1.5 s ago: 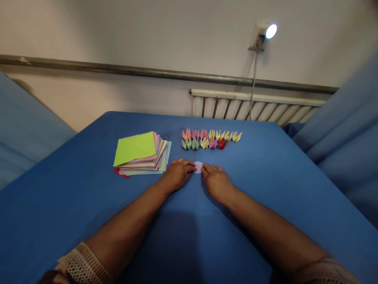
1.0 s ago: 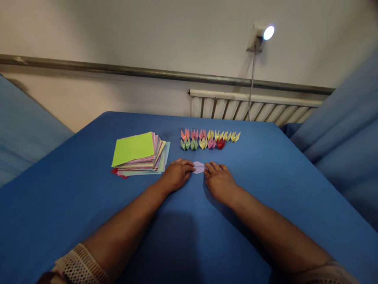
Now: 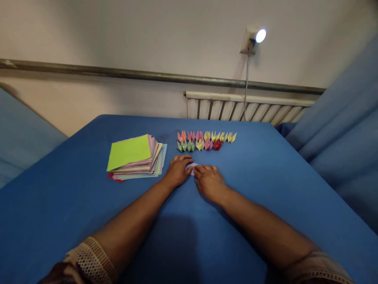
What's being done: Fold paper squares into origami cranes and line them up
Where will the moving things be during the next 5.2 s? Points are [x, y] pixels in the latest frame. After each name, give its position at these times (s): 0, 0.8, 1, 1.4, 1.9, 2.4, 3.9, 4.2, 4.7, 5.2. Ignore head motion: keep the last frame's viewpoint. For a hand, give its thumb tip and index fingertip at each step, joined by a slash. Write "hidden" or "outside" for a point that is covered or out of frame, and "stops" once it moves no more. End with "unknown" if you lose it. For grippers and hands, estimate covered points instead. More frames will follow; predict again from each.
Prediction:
left hand: [193, 167]/[195, 163] [187, 166]/[192, 164] [188, 168]/[194, 164] [191, 172]/[197, 169] [193, 172]/[197, 171] [194, 170]/[196, 170] [188, 165]/[190, 162] [192, 167]/[195, 167] stops
right hand: [197, 178]/[193, 172] [197, 180]/[194, 174] [198, 180]/[194, 173] [199, 178]/[195, 173] [199, 171]/[196, 171] [198, 172]/[197, 171] [198, 174]/[194, 168] [200, 173]/[196, 170] [199, 168]/[200, 164] [199, 169]/[200, 166]

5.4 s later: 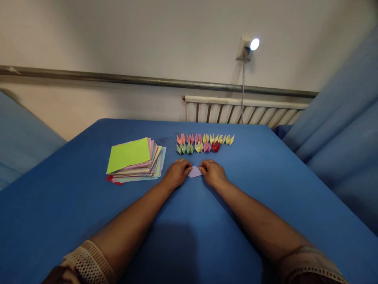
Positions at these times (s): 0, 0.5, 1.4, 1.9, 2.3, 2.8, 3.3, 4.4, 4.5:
right hand: [200, 168]/[200, 168] [197, 172]/[199, 169] [200, 171]/[197, 162] [199, 168]/[197, 167] [198, 171]/[196, 171] [199, 172]/[199, 174] [202, 172]/[201, 173] [201, 179]/[198, 177] [200, 179]/[198, 176]

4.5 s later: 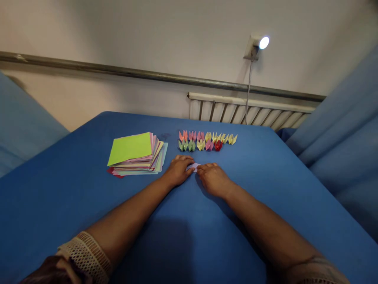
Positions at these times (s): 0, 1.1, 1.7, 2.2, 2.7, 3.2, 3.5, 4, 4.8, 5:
right hand: [201, 176]/[198, 174] [201, 176]/[197, 171] [200, 170]/[198, 170] [200, 169]/[198, 170] [200, 167]/[199, 169] [200, 167]/[199, 168] [200, 167]/[199, 169] [199, 168]/[198, 169] [200, 170]/[200, 166] [199, 170]/[199, 163]

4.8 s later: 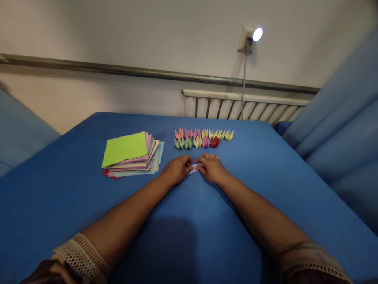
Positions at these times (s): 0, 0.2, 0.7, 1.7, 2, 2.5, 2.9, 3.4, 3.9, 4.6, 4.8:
left hand: [192, 168]/[192, 165] [192, 170]/[192, 167] [194, 170]/[194, 165] [199, 163]/[193, 163] [196, 159]/[192, 162] [196, 160]/[193, 162] [193, 157]/[192, 160] [195, 158]/[192, 162] [196, 160]/[192, 165] [194, 160]/[188, 158] [193, 160]/[189, 159]
right hand: [197, 168]/[197, 164] [196, 168]/[196, 161] [195, 170]/[197, 165] [196, 157]/[200, 160] [194, 161]/[198, 163] [192, 165]/[197, 167] [191, 168]/[196, 168] [192, 165]/[197, 166] [192, 163]/[198, 165] [195, 162]/[198, 163] [195, 161]/[199, 161]

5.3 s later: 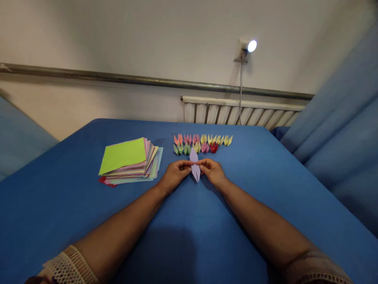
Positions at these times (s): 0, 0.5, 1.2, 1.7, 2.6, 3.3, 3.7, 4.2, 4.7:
lavender folded origami paper: [195, 166] [194, 166] [193, 171] [193, 164] [190, 164] [195, 170] [195, 172] stops
left hand: [194, 169]/[195, 164] [193, 168]/[194, 164] [194, 174]/[196, 170] [196, 168]/[190, 168] [197, 172]/[197, 166] [196, 168]/[192, 170] [194, 163]/[191, 167] stops
right hand: [197, 166]/[197, 164] [197, 166]/[197, 164] [199, 172]/[192, 165] [195, 166]/[196, 166] [195, 170]/[194, 168] [195, 166]/[198, 170] [195, 168]/[198, 171] stops

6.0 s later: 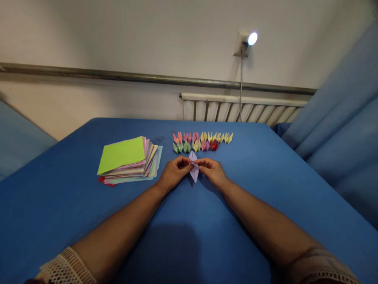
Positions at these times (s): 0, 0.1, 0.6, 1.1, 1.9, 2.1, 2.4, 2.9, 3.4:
right hand: [197, 167]/[195, 163] [196, 167]/[195, 163] [195, 166]/[200, 161] [195, 166]/[200, 168] [196, 164]/[200, 169] [197, 163]/[200, 168] [198, 161]/[199, 168] [198, 161]/[199, 167] [198, 166]/[194, 169]

